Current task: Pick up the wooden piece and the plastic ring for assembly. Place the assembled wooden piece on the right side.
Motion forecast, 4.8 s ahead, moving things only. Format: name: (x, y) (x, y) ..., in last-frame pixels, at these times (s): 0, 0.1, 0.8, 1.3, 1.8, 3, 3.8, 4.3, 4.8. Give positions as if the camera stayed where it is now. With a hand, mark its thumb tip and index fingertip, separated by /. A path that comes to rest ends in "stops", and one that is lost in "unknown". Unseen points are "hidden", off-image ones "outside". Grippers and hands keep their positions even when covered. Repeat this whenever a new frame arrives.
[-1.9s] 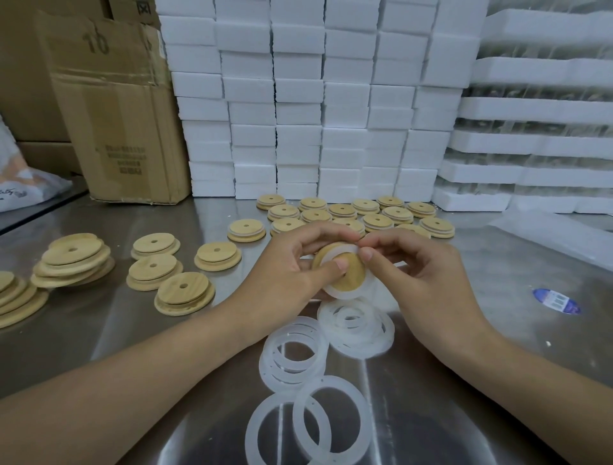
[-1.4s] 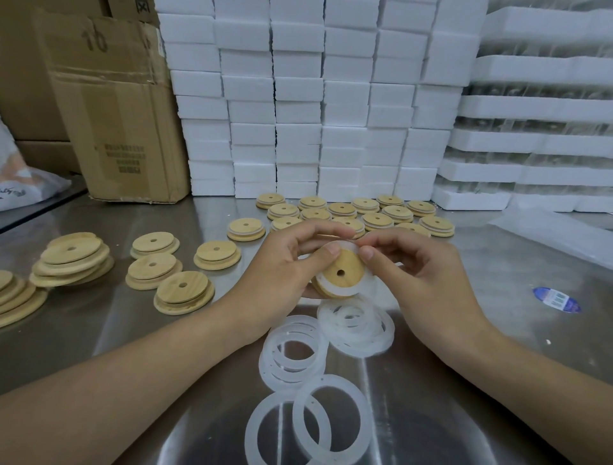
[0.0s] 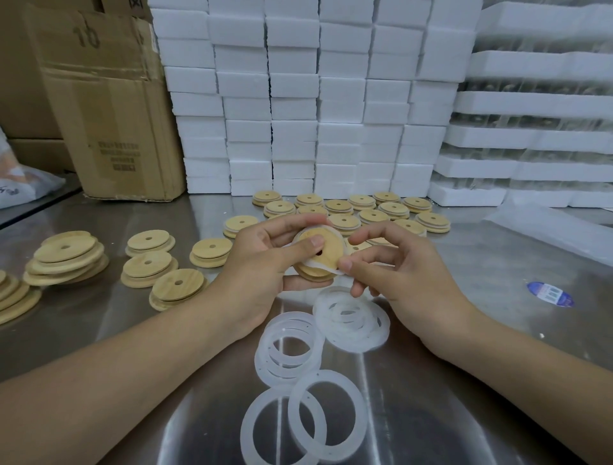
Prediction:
round wooden lid: (319, 253) (320, 254) (352, 236) (354, 233) (345, 233) (335, 254) (340, 242) (357, 239) (356, 236)
translucent plastic ring: (321, 250) (323, 252) (351, 237) (353, 232) (342, 233) (336, 253) (340, 244) (356, 242) (356, 241)
round wooden lid: (211, 251) (211, 251) (211, 251) (211, 251) (211, 251) (211, 251) (211, 251) (211, 251) (232, 252)
left hand: (318, 244)/(323, 226) (322, 247)/(326, 229) (335, 251)/(323, 241) (328, 249)/(330, 254) (313, 238)/(317, 244) (310, 233)/(316, 237) (322, 237)/(318, 226) (325, 249)/(337, 234) (270, 253)/(255, 224)
right hand: (341, 262)/(352, 245) (343, 264)/(354, 244) (351, 257)/(362, 254) (355, 250)/(370, 252) (345, 254)/(354, 255) (341, 271)/(350, 271) (347, 259)/(361, 228) (361, 252)/(376, 233) (359, 269)/(356, 268)

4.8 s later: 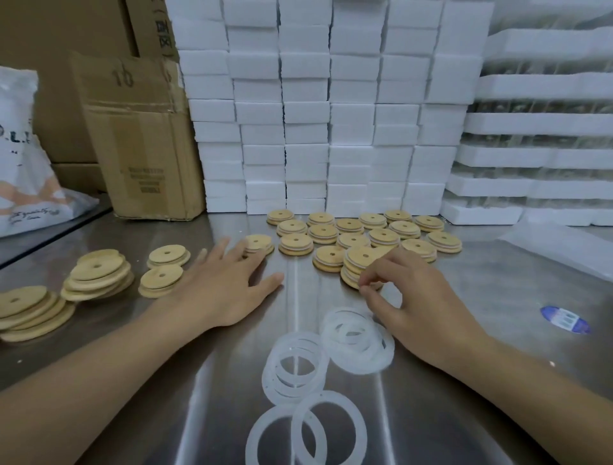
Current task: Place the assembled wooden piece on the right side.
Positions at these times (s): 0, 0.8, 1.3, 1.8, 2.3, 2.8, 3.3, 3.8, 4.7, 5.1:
round wooden lid: (245, 272) (275, 274) (298, 261) (334, 284) (344, 290) (339, 287) (331, 277) (316, 275) (341, 268) (343, 266)
translucent plastic ring: hidden hidden (357, 332) (343, 292) (347, 289) (343, 282) (335, 272) (323, 273) (345, 266) (348, 264)
left hand: (281, 272)/(267, 243) (292, 272)/(286, 246) (311, 263)/(312, 247) (349, 288)/(352, 255) (339, 278)/(356, 254) (328, 268)/(346, 256) (319, 262)/(335, 249) (309, 254)/(325, 245) (326, 259)/(322, 255) (318, 257)/(325, 256)
right hand: (366, 291)/(362, 289) (355, 315)/(350, 313) (360, 314)/(362, 315) (359, 277)/(361, 281) (362, 273)/(364, 278) (364, 272)/(360, 275) (354, 279)/(361, 291) (341, 288)/(343, 305) (353, 284)/(355, 290) (353, 285)/(361, 294)

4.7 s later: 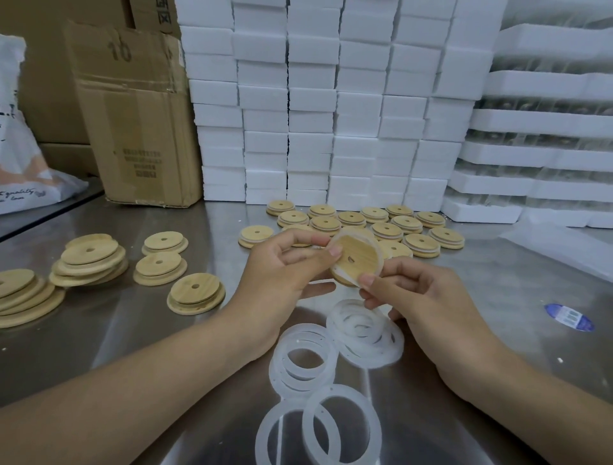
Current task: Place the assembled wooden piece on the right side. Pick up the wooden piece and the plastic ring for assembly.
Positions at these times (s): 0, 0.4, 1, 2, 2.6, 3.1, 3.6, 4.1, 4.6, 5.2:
round wooden lid: (354, 258) (357, 257) (361, 257) (364, 251) (371, 248) (359, 257) (378, 245) (430, 259) (433, 262) (422, 258)
translucent plastic ring: (355, 257) (358, 256) (361, 255) (364, 253) (370, 249) (359, 255) (378, 243) (429, 261) (433, 264) (422, 259)
left hand: (336, 249)/(331, 245) (329, 247)/(333, 247) (329, 251)/(339, 259) (337, 262)/(340, 266) (350, 272)/(352, 276) (336, 255)/(335, 241) (335, 266)/(338, 244) (330, 265)/(341, 259) (322, 264)/(338, 263) (251, 249)/(251, 234)
right hand: (364, 276)/(364, 282) (364, 277)/(371, 286) (374, 270)/(377, 282) (375, 272)/(371, 271) (377, 271)/(378, 276) (370, 275)/(362, 272) (392, 255)/(393, 239) (430, 274)/(432, 263) (443, 246)/(456, 255) (421, 270)/(424, 259)

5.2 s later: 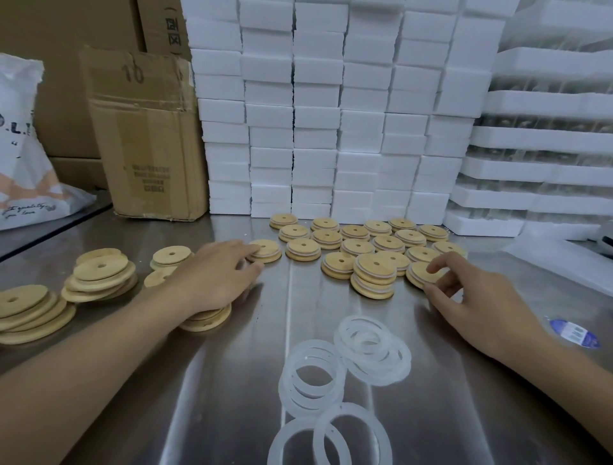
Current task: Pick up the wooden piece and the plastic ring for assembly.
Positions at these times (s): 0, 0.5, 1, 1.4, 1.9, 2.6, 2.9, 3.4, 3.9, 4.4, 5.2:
round wooden lid: (206, 318) (206, 318) (286, 279) (330, 257) (342, 274) (355, 281) (365, 293) (371, 296) (370, 294) (370, 293) (366, 288)
translucent plastic ring: hidden hidden hidden (374, 345) (394, 345) (369, 310) (364, 306) (367, 293) (367, 291) (367, 287) (362, 284)
left hand: (258, 263)/(257, 248) (278, 265)/(279, 256) (302, 279)/(301, 261) (324, 239)/(336, 247) (332, 256)/(342, 266) (343, 266)/(355, 269) (365, 281)/(372, 280) (359, 282)/(374, 278) (358, 274)/(364, 256) (355, 275)/(364, 250) (351, 270)/(357, 259)
right hand: (426, 286)/(429, 274) (425, 289)/(425, 280) (377, 307)/(370, 308) (368, 329)/(370, 322) (373, 334)/(362, 303) (376, 294)/(374, 301) (380, 293)/(375, 284) (385, 286)/(387, 281) (390, 278)/(386, 278) (396, 274)/(390, 277) (386, 280)/(390, 283)

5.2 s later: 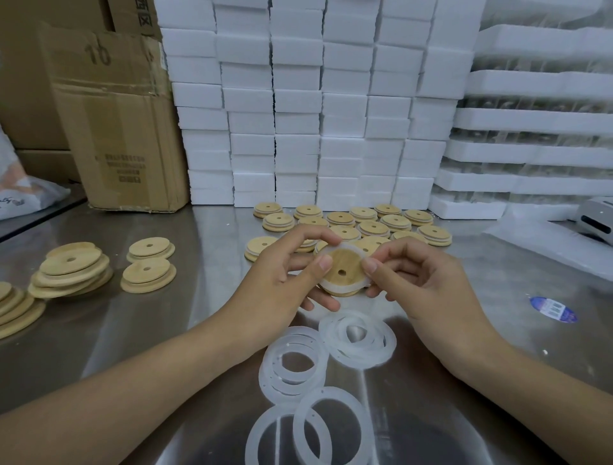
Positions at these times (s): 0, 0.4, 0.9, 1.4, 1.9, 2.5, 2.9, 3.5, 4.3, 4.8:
left hand: (331, 254)/(338, 243) (327, 249)/(331, 242) (318, 243)/(326, 235) (323, 247)/(332, 238) (328, 257)/(325, 240) (331, 265)/(331, 257) (330, 266)/(329, 270) (328, 265)/(322, 273) (312, 269)/(313, 270) (317, 267)/(314, 273)
right hand: (368, 263)/(372, 266) (365, 265)/(367, 265) (357, 275)/(368, 259) (351, 285)/(350, 278) (355, 286)/(357, 275) (356, 281)/(357, 276) (356, 284)/(349, 277) (357, 284)/(348, 275) (360, 279)/(355, 276) (356, 286)/(352, 282)

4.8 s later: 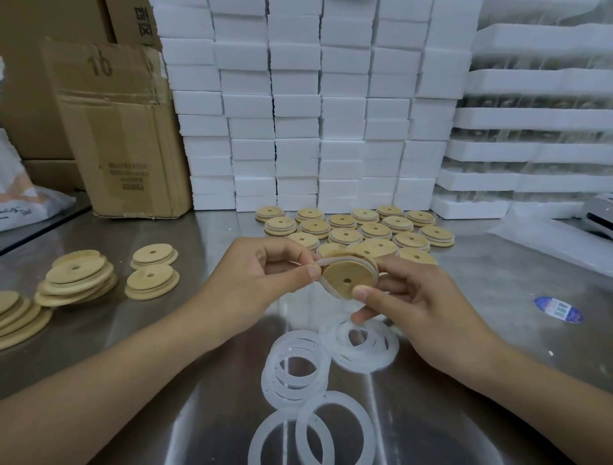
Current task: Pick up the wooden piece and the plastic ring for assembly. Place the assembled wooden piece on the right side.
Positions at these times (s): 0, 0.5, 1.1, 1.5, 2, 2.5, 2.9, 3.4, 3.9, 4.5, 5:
round wooden lid: (349, 274) (349, 276) (352, 274) (356, 266) (359, 265) (358, 264) (357, 267) (356, 279) (408, 237) stops
translucent plastic ring: (346, 276) (348, 277) (351, 273) (353, 268) (357, 266) (357, 264) (356, 266) (355, 278) (408, 240) stops
left hand: (318, 272)/(315, 277) (325, 277)/(321, 283) (328, 286)/(324, 289) (332, 283)/(331, 285) (340, 283)/(341, 285) (328, 270)/(335, 275) (329, 267)/(325, 267) (329, 276)/(327, 266) (304, 267)/(311, 259) (229, 259)/(223, 259) (242, 264)/(237, 258)
right hand: (357, 289)/(353, 286) (358, 286)/(350, 282) (362, 284)/(348, 278) (363, 276)/(348, 274) (365, 280)/(353, 273) (368, 270)/(351, 274) (359, 283)/(353, 264) (356, 291)/(359, 266) (402, 264)/(419, 232) (368, 297)/(372, 306) (364, 310)/(362, 307)

